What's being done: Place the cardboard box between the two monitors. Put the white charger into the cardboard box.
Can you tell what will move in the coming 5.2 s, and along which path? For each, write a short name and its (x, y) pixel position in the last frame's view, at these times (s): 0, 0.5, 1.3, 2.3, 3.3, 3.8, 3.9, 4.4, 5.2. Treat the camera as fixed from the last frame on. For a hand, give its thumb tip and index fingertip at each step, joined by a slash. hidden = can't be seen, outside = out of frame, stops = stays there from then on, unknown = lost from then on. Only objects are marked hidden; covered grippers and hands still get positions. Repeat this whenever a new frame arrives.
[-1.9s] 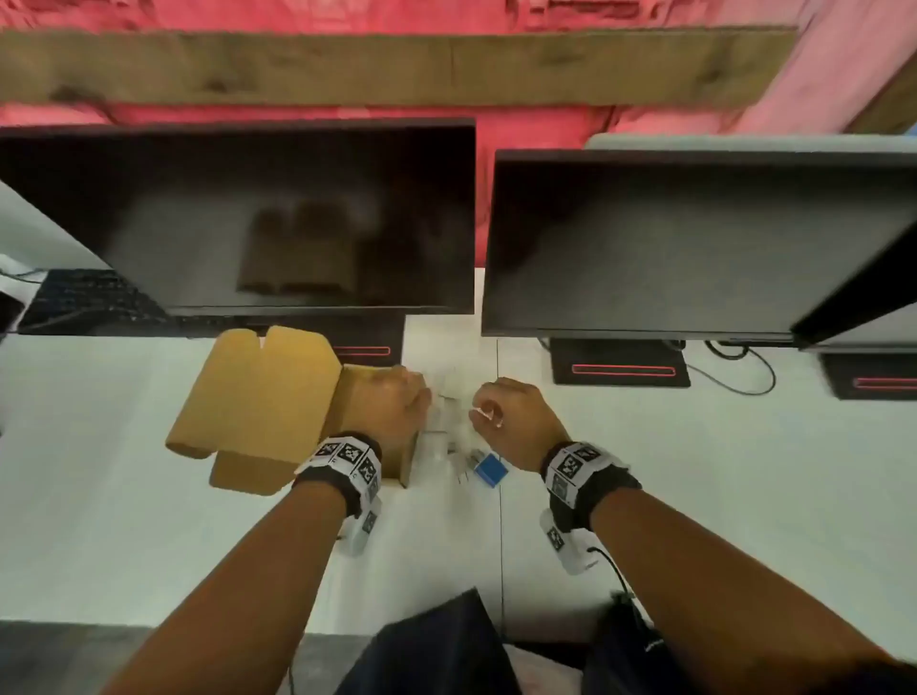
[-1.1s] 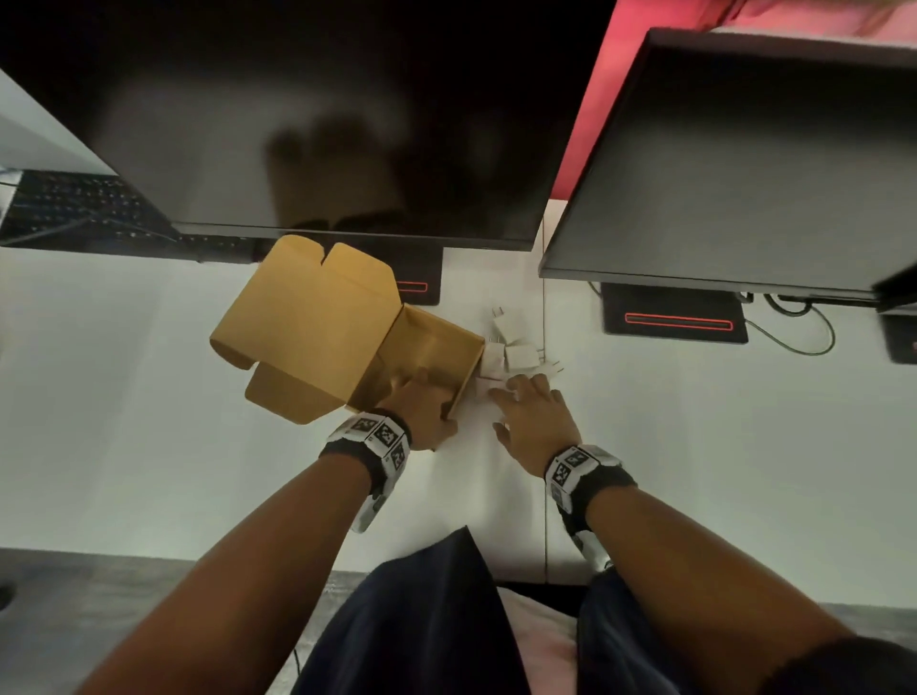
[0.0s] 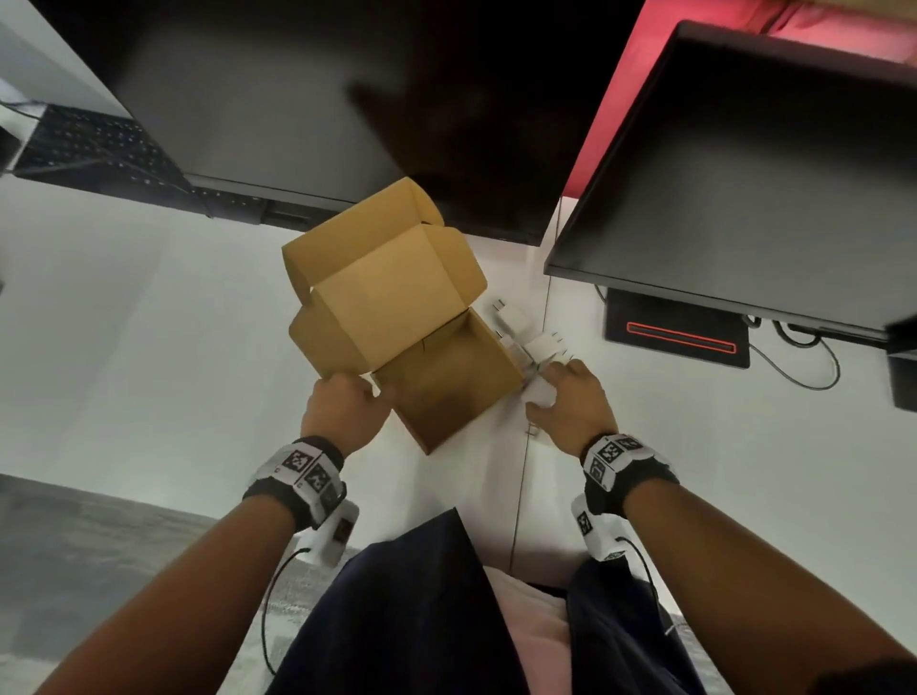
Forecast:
brown cardboard box: (418, 337) (445, 355) (467, 350) stops
white charger: hidden (468, 399) (435, 382) (381, 354) stops
white charger: hidden hidden hidden (547, 362) (494, 383) (426, 408) (426, 409) (427, 408) (425, 401)
left hand: (386, 383)/(357, 419) (401, 394)/(402, 377) (421, 381)/(430, 374) (411, 382)/(416, 376) (413, 380)/(422, 370) (424, 393)/(428, 382) (419, 395)/(425, 382) (424, 408)/(428, 379) (418, 401)/(425, 382)
right hand: (528, 408)/(540, 380) (482, 405)/(493, 374) (469, 404)/(463, 382) (547, 370)/(545, 371) (503, 399)/(504, 370) (438, 405)/(436, 387) (441, 406)/(440, 386) (441, 431)/(428, 415) (448, 408)/(440, 396)

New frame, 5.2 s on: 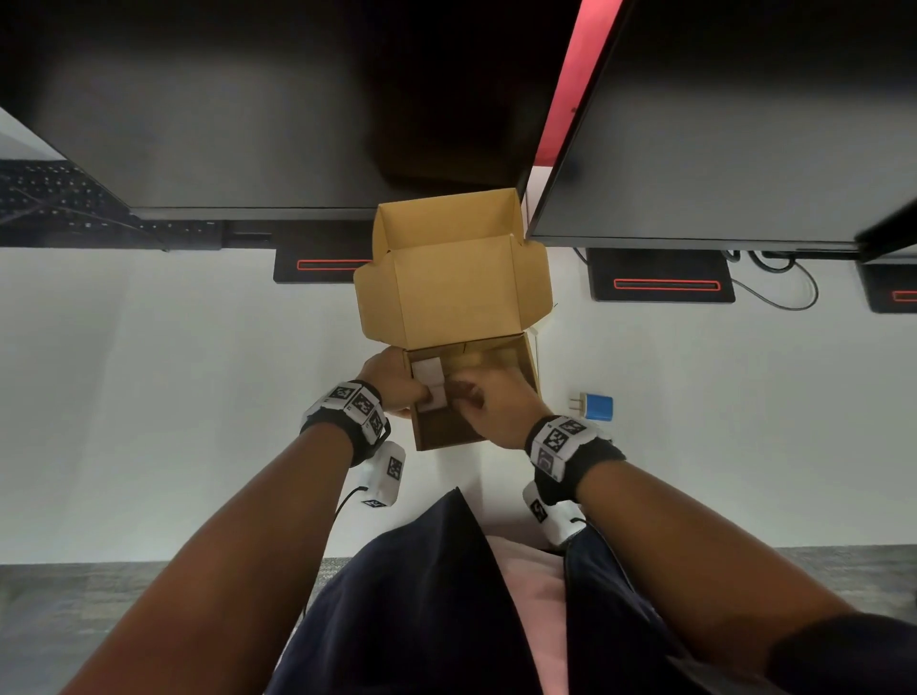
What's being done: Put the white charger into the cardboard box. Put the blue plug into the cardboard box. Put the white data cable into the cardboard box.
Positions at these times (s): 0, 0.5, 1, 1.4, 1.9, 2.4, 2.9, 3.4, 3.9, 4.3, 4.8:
brown cardboard box: (461, 337) (426, 321) (422, 317) (424, 317) (433, 316) (432, 316) (434, 317) (433, 317) (433, 315) (418, 314) (402, 313)
blue plug: (598, 407) (596, 404) (551, 343) (485, 371) (409, 403) stops
white charger: (433, 397) (403, 380) stops
white charger: (545, 313) (545, 313) (545, 313) (545, 313) (545, 313) (539, 313) (532, 331) (451, 362) (439, 343) (425, 339) (425, 339)
small white charger: hidden (582, 430) (582, 430) (582, 430) (582, 430) (582, 430) (582, 430) (582, 430) (582, 430) (582, 430) (545, 382)
left hand: (426, 398)/(427, 378) (402, 391)/(399, 371) (401, 384)/(402, 363) (399, 386)/(403, 363) (420, 393)/(389, 337) (424, 384)/(396, 347) (413, 370)/(398, 350) (411, 371)/(401, 348) (420, 352)/(402, 347) (391, 347)/(383, 347) (393, 353)/(387, 355)
right hand: (459, 398)/(447, 388) (596, 418)/(578, 391) (535, 352)/(554, 336) (435, 388)/(445, 384) (448, 393)/(448, 387) (552, 344)/(534, 307) (517, 343)/(525, 318) (470, 376)/(468, 367) (457, 368)/(448, 351) (548, 370)/(549, 359) (542, 399)/(543, 380)

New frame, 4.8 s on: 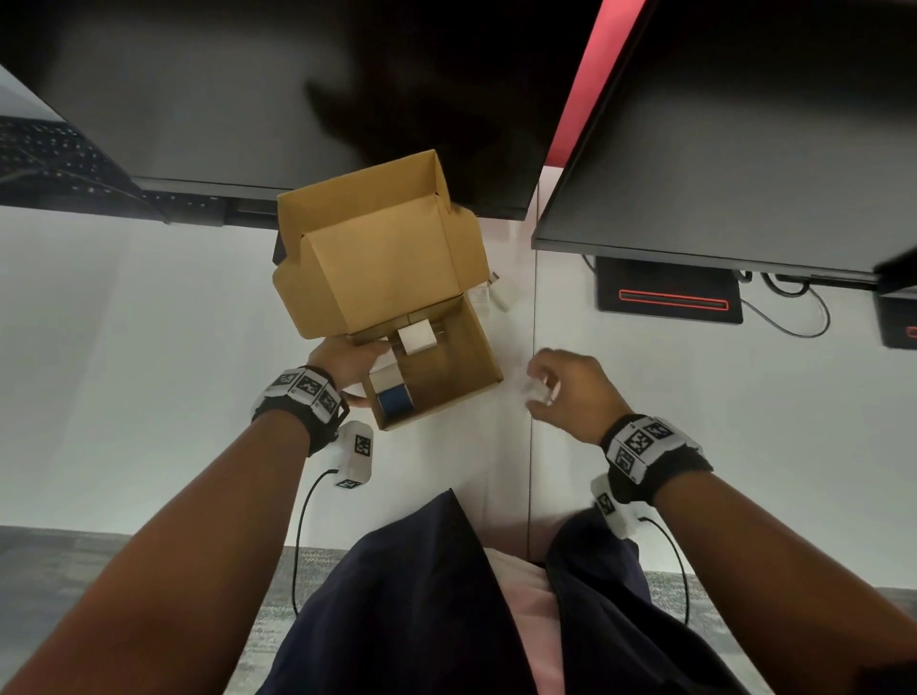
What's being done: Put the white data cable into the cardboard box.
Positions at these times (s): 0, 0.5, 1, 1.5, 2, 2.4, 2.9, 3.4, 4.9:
small white charger: (537, 390) hidden hidden hidden hidden (450, 329) (452, 323) (452, 313) (452, 313)
left hand: (387, 346)/(380, 348) (397, 356)/(385, 354) (406, 346)/(388, 351) (408, 355)/(386, 355) (405, 357)/(387, 355) (404, 357)/(390, 359) (400, 359)/(390, 358) (405, 353)/(392, 354) (393, 356)/(386, 355)
right hand: (533, 407)/(536, 388) (444, 359)/(438, 364) (450, 356)/(450, 348) (449, 359)/(448, 332) (454, 350)/(460, 338) (453, 377)/(452, 367) (445, 377)/(445, 355) (433, 383)/(421, 356) (428, 386)/(416, 359)

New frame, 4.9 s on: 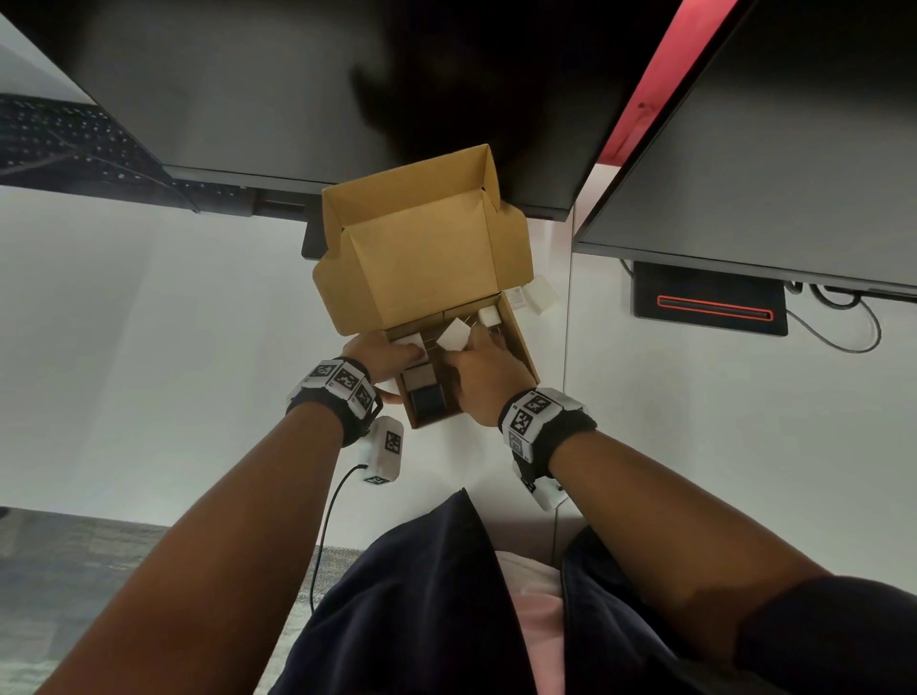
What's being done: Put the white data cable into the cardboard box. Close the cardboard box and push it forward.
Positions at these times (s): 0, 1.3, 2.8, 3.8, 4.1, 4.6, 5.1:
white charger: (540, 294) (550, 315) (457, 359) stops
pinkish white charger: (516, 298) (516, 298) (516, 298) (491, 360) (486, 371) (478, 387) (478, 387)
left hand: (422, 357)/(413, 354) (422, 376)/(417, 364) (447, 361)/(393, 334) (451, 354)/(393, 331) (448, 354)/(393, 332) (424, 346)/(397, 329) (342, 332)/(371, 321)
right hand: (456, 388)/(445, 360) (549, 325)/(550, 307) (539, 313)/(537, 304) (473, 373)/(498, 345) (454, 386)/(474, 370) (496, 336)/(502, 348) (574, 240)/(519, 251)

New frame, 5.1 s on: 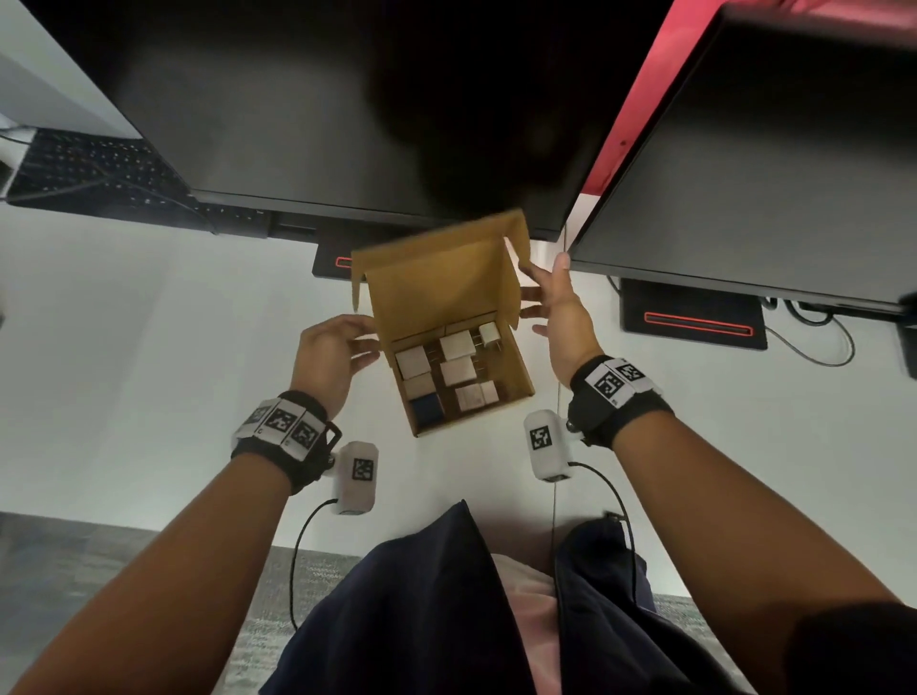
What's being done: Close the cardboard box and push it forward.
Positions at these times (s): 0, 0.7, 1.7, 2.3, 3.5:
brown cardboard box: (444, 324) (472, 392) (470, 381) (470, 375) (503, 327)
left hand: (350, 341)/(378, 330) (419, 371)/(393, 349) (430, 404)/(424, 375) (429, 399)/(420, 370) (459, 375)/(474, 313)
right hand: (563, 255)/(515, 267) (523, 383)/(531, 378) (516, 418)/(534, 410) (517, 422)/(533, 409) (544, 382)/(550, 340)

